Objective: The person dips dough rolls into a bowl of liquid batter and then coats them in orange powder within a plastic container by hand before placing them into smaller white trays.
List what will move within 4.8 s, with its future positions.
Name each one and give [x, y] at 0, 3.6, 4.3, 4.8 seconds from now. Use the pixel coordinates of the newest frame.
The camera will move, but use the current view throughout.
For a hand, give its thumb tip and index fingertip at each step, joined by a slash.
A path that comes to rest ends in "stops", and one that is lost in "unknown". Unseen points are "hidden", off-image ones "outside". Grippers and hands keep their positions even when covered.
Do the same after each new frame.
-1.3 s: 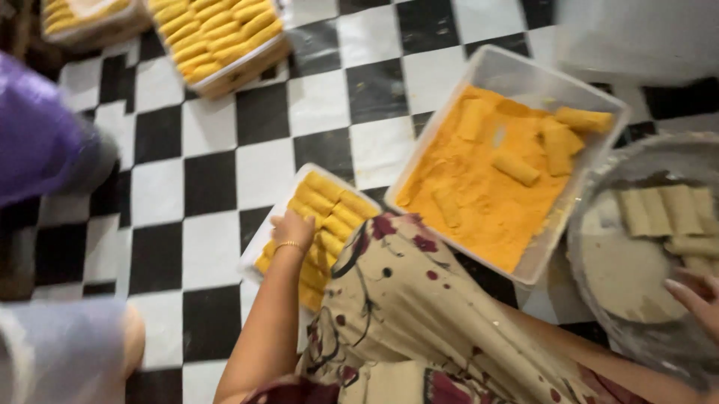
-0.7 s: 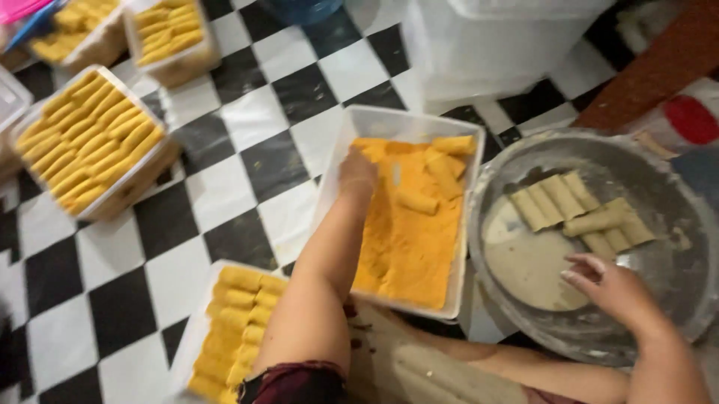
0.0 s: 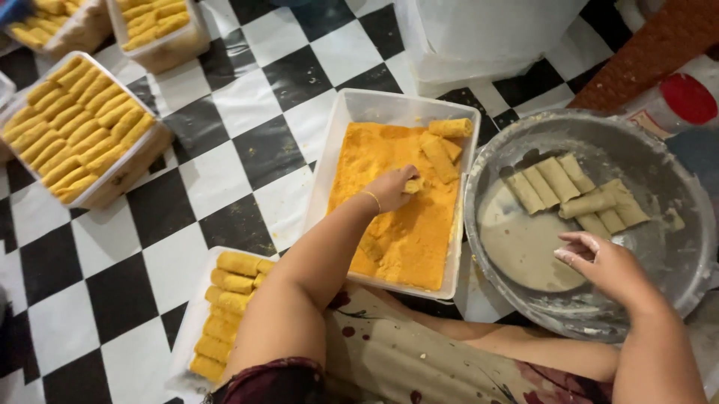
orange coated roll: [412, 185] [173, 315] [220, 347] hidden
left hand: [409, 194]/[416, 176] [184, 314]/[179, 305] [208, 337]/[195, 360] [218, 291]/[204, 289]

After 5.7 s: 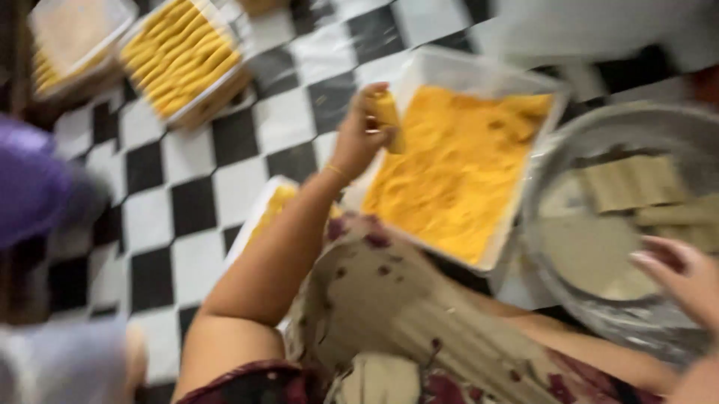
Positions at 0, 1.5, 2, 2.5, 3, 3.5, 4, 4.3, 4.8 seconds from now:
orange coated roll: [388, 121] [245, 302] hidden hidden hidden hidden hidden hidden hidden
orange coated roll: [517, 123] [517, 123] [517, 123] [517, 123] [540, 134] [526, 145] [445, 147] [261, 195] [308, 231]
orange coated roll: [530, 105] [530, 105] [530, 105] [530, 105] [530, 105] [547, 132] [465, 146] [269, 194] [291, 239]
left hand: [390, 137]/[381, 88] [261, 307]/[238, 296] [287, 292]/[272, 264] [307, 253]/[293, 232] [530, 133]/[537, 111] [520, 151]/[535, 122] [450, 156]/[461, 140] [274, 192]/[265, 180] [304, 222]/[301, 226]

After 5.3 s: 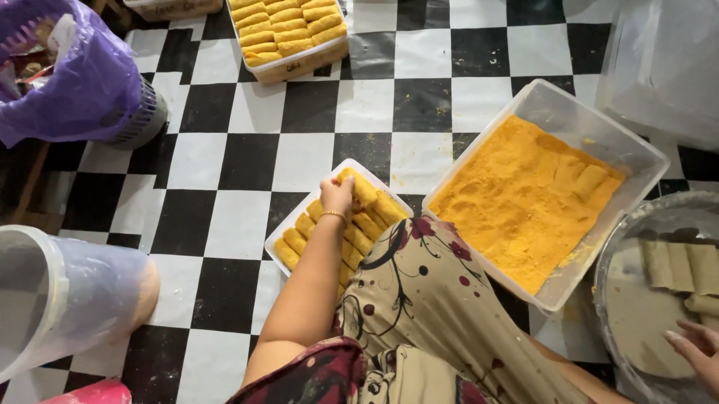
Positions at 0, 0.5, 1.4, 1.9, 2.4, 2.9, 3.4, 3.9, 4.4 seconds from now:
small white tray of coated rolls: [337, 224] [337, 224] [337, 224] [343, 232] [388, 105] [403, 0] outside stops
orange coated roll: [359, 189] [361, 178] [366, 180] [364, 178] [390, 57] outside hidden hidden hidden
orange coated roll: [390, 209] [390, 209] [390, 209] [395, 205] [433, 59] outside hidden hidden hidden
dough roll: [657, 265] [657, 265] [657, 265] [657, 265] [657, 265] [657, 265] [657, 265] [657, 265] [675, 243]
left hand: [350, 177]/[342, 180] [354, 175]/[335, 166] [399, 221]/[401, 200] [300, 281]/[312, 278] [375, 153]/[357, 143] [411, 49]/[380, 55] [417, 33]/[411, 36] [581, 51]/[569, 36] [501, 123]/[484, 103]
right hand: [670, 337]/[681, 324] [667, 338]/[677, 325] [670, 335]/[686, 323] [663, 330]/[677, 318] [653, 341]/[664, 327] [657, 378]/[669, 363] [679, 355]/[694, 352] outside [694, 251]/[704, 255]

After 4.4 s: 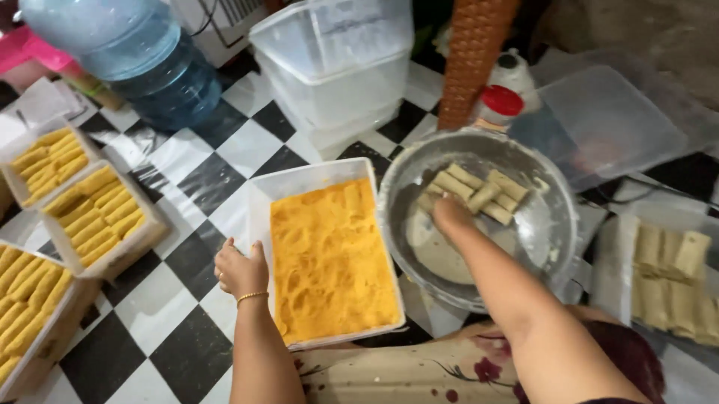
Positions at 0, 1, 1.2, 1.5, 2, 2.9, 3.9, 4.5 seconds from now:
dough roll: [431, 203] [381, 253] [382, 284] [371, 272] [374, 290] [369, 277] [312, 214] [312, 214]
dough roll: [443, 207] [443, 207] [443, 207] [443, 207] [441, 196] [431, 210] [364, 264] [364, 264]
dough roll: [454, 185] [454, 185] [454, 185] [454, 185] [454, 185] [454, 185] [454, 185] [445, 199]
left hand: [259, 244]/[234, 241] [345, 316]/[350, 302] [353, 253]/[347, 272] [377, 294]/[361, 286] [359, 257]/[351, 255] [386, 271]/[379, 271] [363, 245]/[362, 270] [364, 252]/[355, 253]
right hand: [438, 204]/[447, 198] [383, 257]/[373, 244] [415, 237]/[402, 235] [461, 191]/[460, 184] [444, 204]/[447, 198] [439, 220]/[442, 207] [406, 222]/[394, 216] [441, 214]/[444, 202]

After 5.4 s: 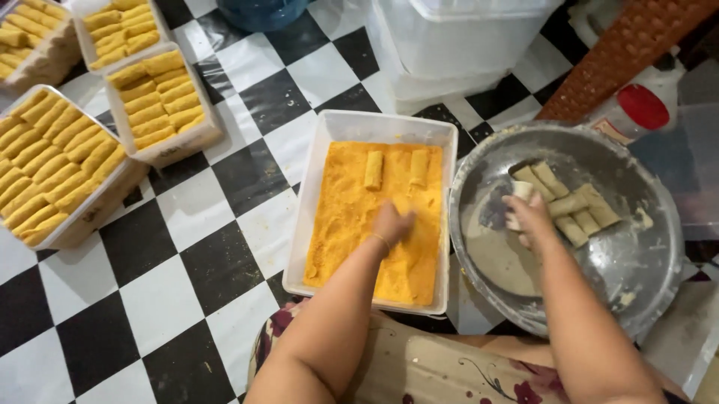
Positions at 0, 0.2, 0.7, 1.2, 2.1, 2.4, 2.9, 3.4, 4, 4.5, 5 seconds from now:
dough roll: [399, 224] [379, 168] [371, 159] stops
dough roll: [519, 204] [540, 194] [435, 255] [420, 227] [411, 253] [424, 198] [413, 150] stops
dough roll: [532, 183] [532, 183] [532, 183] [535, 179] [526, 196] [546, 185] [428, 237] [423, 235] [414, 246] [400, 268] [410, 263]
dough roll: [567, 204] [567, 204] [567, 204] [567, 204] [567, 204] [567, 204] [567, 204] [555, 199] [496, 213] [525, 194] [548, 187]
left hand: [415, 216]/[396, 210] [416, 220]/[395, 202] [416, 226]/[407, 249] [425, 244]/[413, 223] [426, 255]/[411, 247] [430, 214]/[415, 205] [394, 256]/[385, 255] [425, 238]/[407, 226] [416, 254]/[403, 241] [432, 247]/[423, 245] [419, 258]/[406, 254]
right hand: [507, 200]/[524, 195] [525, 194]/[551, 178] [446, 232]/[446, 221] [542, 187]/[547, 178] [524, 194]/[531, 186] [532, 182]/[553, 175] [439, 235]/[428, 223] [537, 197]/[558, 170] [493, 217]/[504, 207] [521, 184]/[521, 182] [557, 167]/[543, 170]

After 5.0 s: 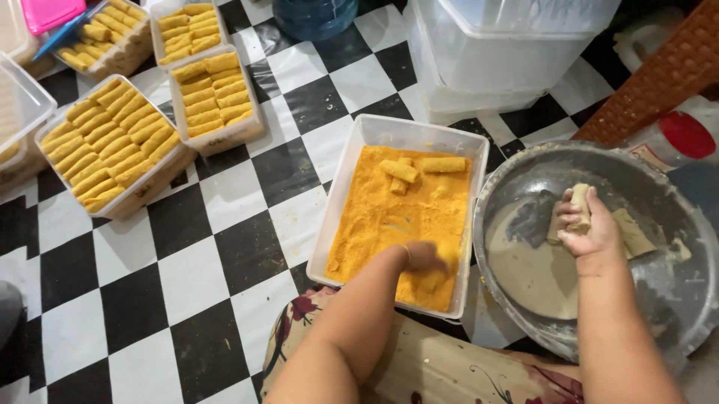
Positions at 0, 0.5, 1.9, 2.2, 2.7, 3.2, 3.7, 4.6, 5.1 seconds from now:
dough roll: [433, 267] [392, 202] stops
dough roll: [579, 208] [433, 267] [433, 267] [421, 272] [413, 264] [428, 251] [380, 167] [379, 181] [379, 181]
dough roll: [556, 224] [556, 224] [556, 224] [556, 224] [556, 224] [556, 224] [549, 228] [486, 248] [429, 254]
left hand: [441, 265]/[429, 261] [420, 224]/[418, 246] [448, 234]/[433, 231] [426, 275]/[421, 270] [410, 234]/[397, 240] [440, 272]/[426, 259] [413, 194]/[402, 179] [409, 274]/[400, 265] [426, 271]/[412, 248]
right hand: [589, 188]/[574, 190] [456, 244]/[449, 240] [562, 262]/[566, 254] [566, 264]/[572, 255] [571, 258]/[575, 248] [573, 210]/[575, 206] [549, 246]/[554, 230] [481, 260]/[481, 231] [583, 221]/[585, 212]

